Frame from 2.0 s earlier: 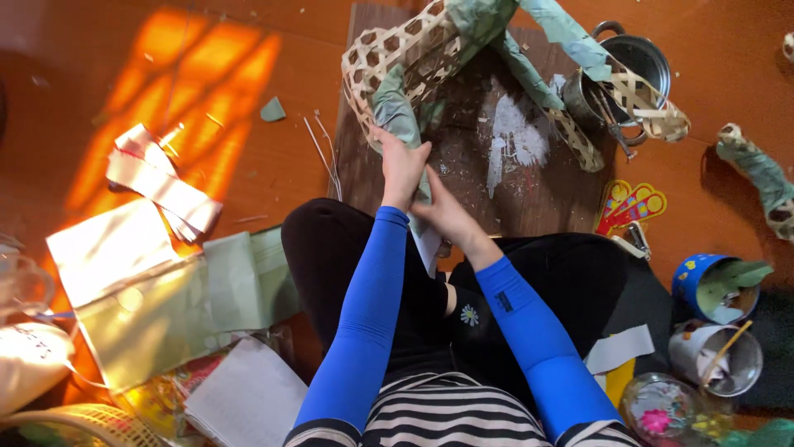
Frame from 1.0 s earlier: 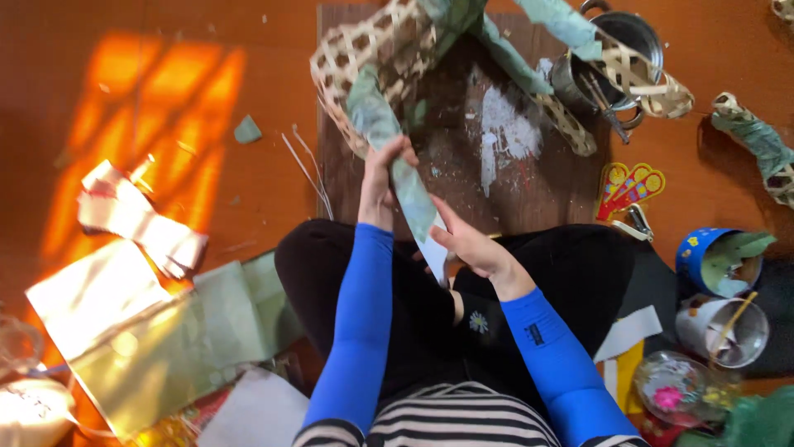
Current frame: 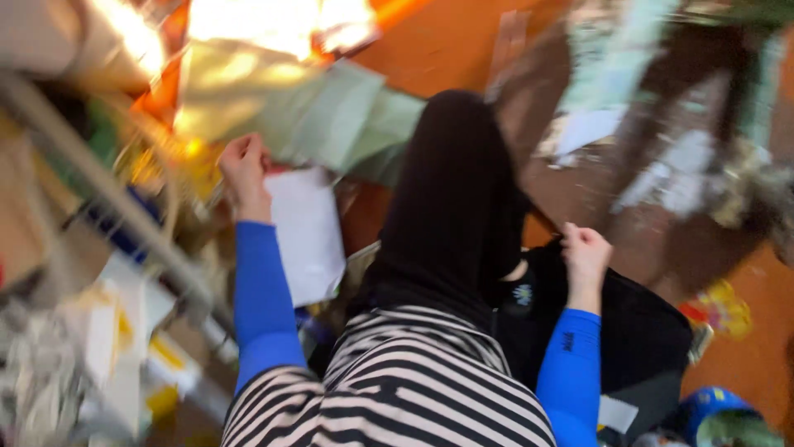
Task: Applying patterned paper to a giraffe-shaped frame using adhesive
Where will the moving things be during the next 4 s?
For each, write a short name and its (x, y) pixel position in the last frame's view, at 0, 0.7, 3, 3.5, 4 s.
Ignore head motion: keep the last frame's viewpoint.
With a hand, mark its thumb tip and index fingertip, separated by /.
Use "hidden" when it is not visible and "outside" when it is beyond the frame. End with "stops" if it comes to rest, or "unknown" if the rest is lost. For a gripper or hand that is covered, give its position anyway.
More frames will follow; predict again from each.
white paper sheet: (304, 236) (256, 244) hidden hidden (455, 217)
left hand: (254, 133)/(253, 137) (312, 216)/(311, 213) unknown
right hand: (570, 222)/(570, 230) (556, 219)/(551, 224) outside outside outside

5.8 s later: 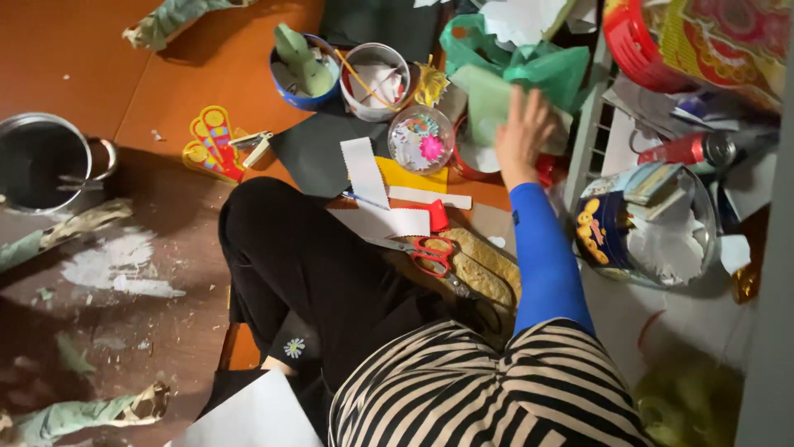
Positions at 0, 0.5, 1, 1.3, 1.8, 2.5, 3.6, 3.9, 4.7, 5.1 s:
white paper sheet: hidden hidden (245, 442) outside (204, 402) stops
large folded green patterned paper: (499, 106) (529, 64) (311, 178) (197, 336) (292, 312) (286, 301) (301, 223) (329, 236) (314, 268) (320, 261)
right hand: (499, 125)/(517, 84) (612, 35)/(614, 20) (390, 195)/(384, 195) (332, 313)/(307, 327) (345, 278)/(333, 246) (280, 251)/(267, 241) (402, 169)/(412, 178) (412, 226)/(413, 216) (367, 252)/(385, 256) (373, 248)/(387, 249)

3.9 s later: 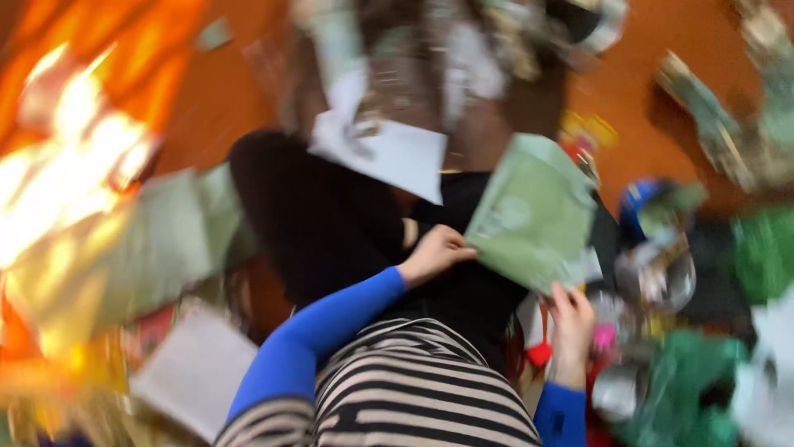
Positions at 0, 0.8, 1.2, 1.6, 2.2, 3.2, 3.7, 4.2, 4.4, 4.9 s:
large folded green patterned paper: (531, 214) (522, 212) (517, 214) (508, 215) (521, 203) (543, 147) (514, 160) (497, 194) (518, 210) (520, 223)
red-handled scissors: (521, 316) (521, 316) (521, 316) (521, 316) (521, 316) (605, 324) (602, 303) (569, 294) (564, 298) (552, 271)
left hand: (472, 255)/(466, 252) (459, 251)/(445, 251) (449, 247)/(441, 250) (440, 251)/(435, 251) (448, 227)/(442, 189) (481, 70)/(487, 62) (462, 80)/(469, 78) (476, 130)/(479, 115) (487, 152)/(494, 149) (503, 178)/(503, 175)
right hand: (558, 285)/(563, 282) (552, 257)/(549, 274) (541, 258)/(540, 270) (538, 231)/(540, 227) (533, 299)/(534, 295) (624, 369)/(562, 314) (614, 343)/(560, 290) (564, 318)/(539, 304) (572, 325)/(527, 297) (567, 294)/(508, 267)

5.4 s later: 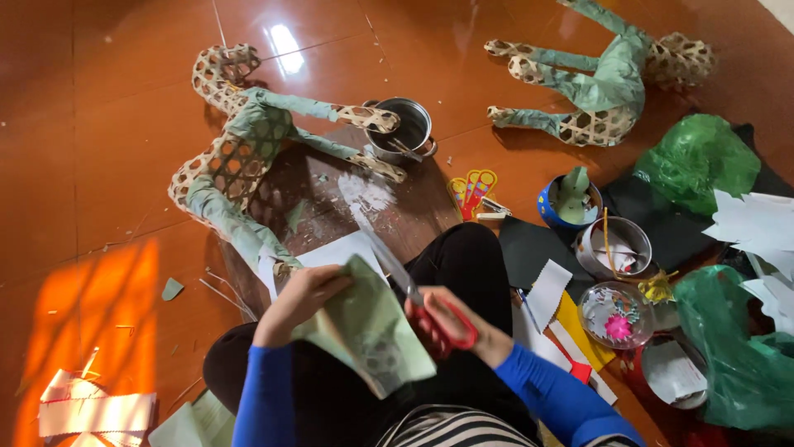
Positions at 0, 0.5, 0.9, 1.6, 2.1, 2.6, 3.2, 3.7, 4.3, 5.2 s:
white paper sheet: (335, 256) (335, 256) (335, 256) (292, 299) (307, 298) (260, 304) (255, 285) (232, 295) stops
large folded green patterned paper: (370, 329) (325, 353) (386, 306) (555, 344) (565, 325) (565, 325) (563, 313) (563, 328) stops
small green patterned paper sheet: hidden hidden hidden hidden hidden hidden (552, 312) (394, 254) (362, 278) (358, 266)
red-handled scissors: (417, 298) (417, 221) stops
long thin glue brush: (404, 149) (404, 149) (404, 149) (404, 149) (404, 149) (404, 149) (404, 149) (404, 149) (391, 160) (372, 175)
left hand: (352, 283)/(348, 286) (269, 301)/(276, 293) (327, 278)/(331, 275) (332, 324)/(330, 317) (313, 321)/(316, 334) (253, 325)/(247, 326) (269, 314)/(260, 326) (375, 290)/(356, 252) (349, 302)/(348, 290) (335, 281)/(335, 273)
right hand: (423, 289)/(414, 310) (421, 227)/(423, 213) (439, 282)/(436, 299) (555, 324)/(561, 293) outside (534, 307)/(542, 305) (524, 306)/(533, 315) (367, 246)/(374, 254) (412, 156)/(426, 165) (396, 199)/(390, 197)

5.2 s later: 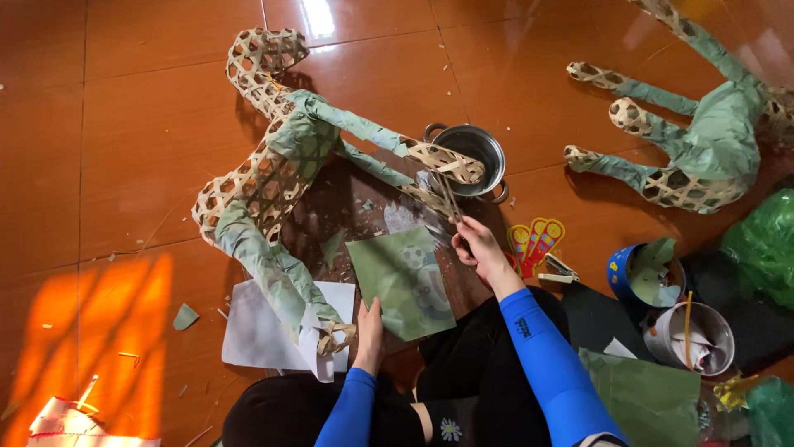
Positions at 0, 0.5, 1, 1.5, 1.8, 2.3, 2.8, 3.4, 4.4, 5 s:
white paper sheet: (283, 327) (283, 327) (283, 327) (283, 327) (283, 327) (283, 327) (283, 327) (283, 327) (267, 357) (388, 360)
small green patterned paper sheet: (402, 283) (402, 282) (395, 274) (387, 259) (387, 257) (388, 251) (389, 260) (385, 264) (400, 265) (400, 265)
long thin glue brush: (449, 201) (469, 218) (405, 248) (411, 280) (373, 258) (438, 307) (408, 262) (429, 199) (493, 190) (493, 190)
left hand: (376, 297)/(376, 287) (381, 291)/(374, 286) (382, 296)/(370, 294) (380, 291)/(377, 291) (383, 288)/(376, 295) (385, 285)/(385, 285) (384, 292)/(379, 294) (390, 293)/(377, 302) (301, 376)/(319, 391) (372, 379)/(372, 365)
right hand: (461, 223)/(452, 218) (482, 241)/(472, 235) (431, 277)/(419, 255) (431, 319)/(425, 293) (401, 294)/(390, 271) (469, 343)/(464, 318) (434, 291)/(430, 267) (455, 230)/(455, 209) (355, 345)/(354, 333) (376, 350)/(375, 353)

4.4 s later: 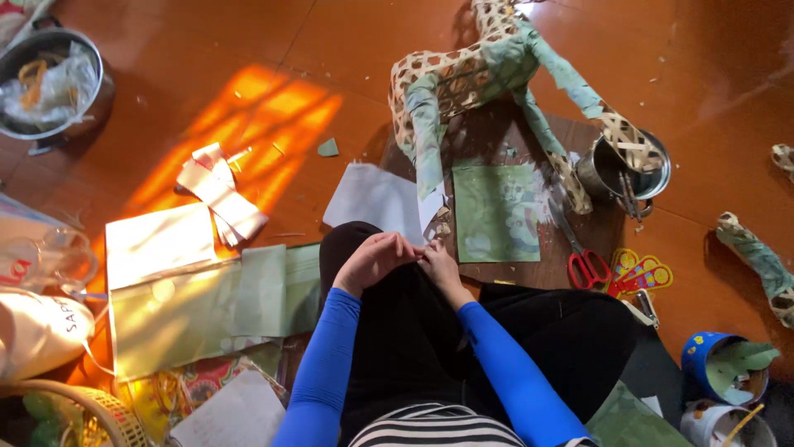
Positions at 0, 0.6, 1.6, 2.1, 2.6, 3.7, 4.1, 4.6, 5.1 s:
white paper sheet: (375, 205) (449, 273) (458, 290) (455, 300) (453, 262) (430, 250) (423, 258) (416, 263) (426, 261)
left hand: (394, 233)/(398, 253) (432, 280)/(440, 269) (433, 260)/(430, 257) (436, 258)/(435, 256) (429, 216)/(430, 217) (424, 200)/(420, 191) (434, 167)/(423, 195) (435, 169)/(425, 199) (421, 170)/(425, 178)
right hand: (416, 261)/(421, 252) (454, 258)/(451, 260) (444, 223)/(464, 196) (445, 224)/(457, 205) (459, 246)/(457, 237) (451, 177)/(463, 190) (445, 171)/(458, 186) (430, 199)/(451, 175) (447, 184)/(448, 181)

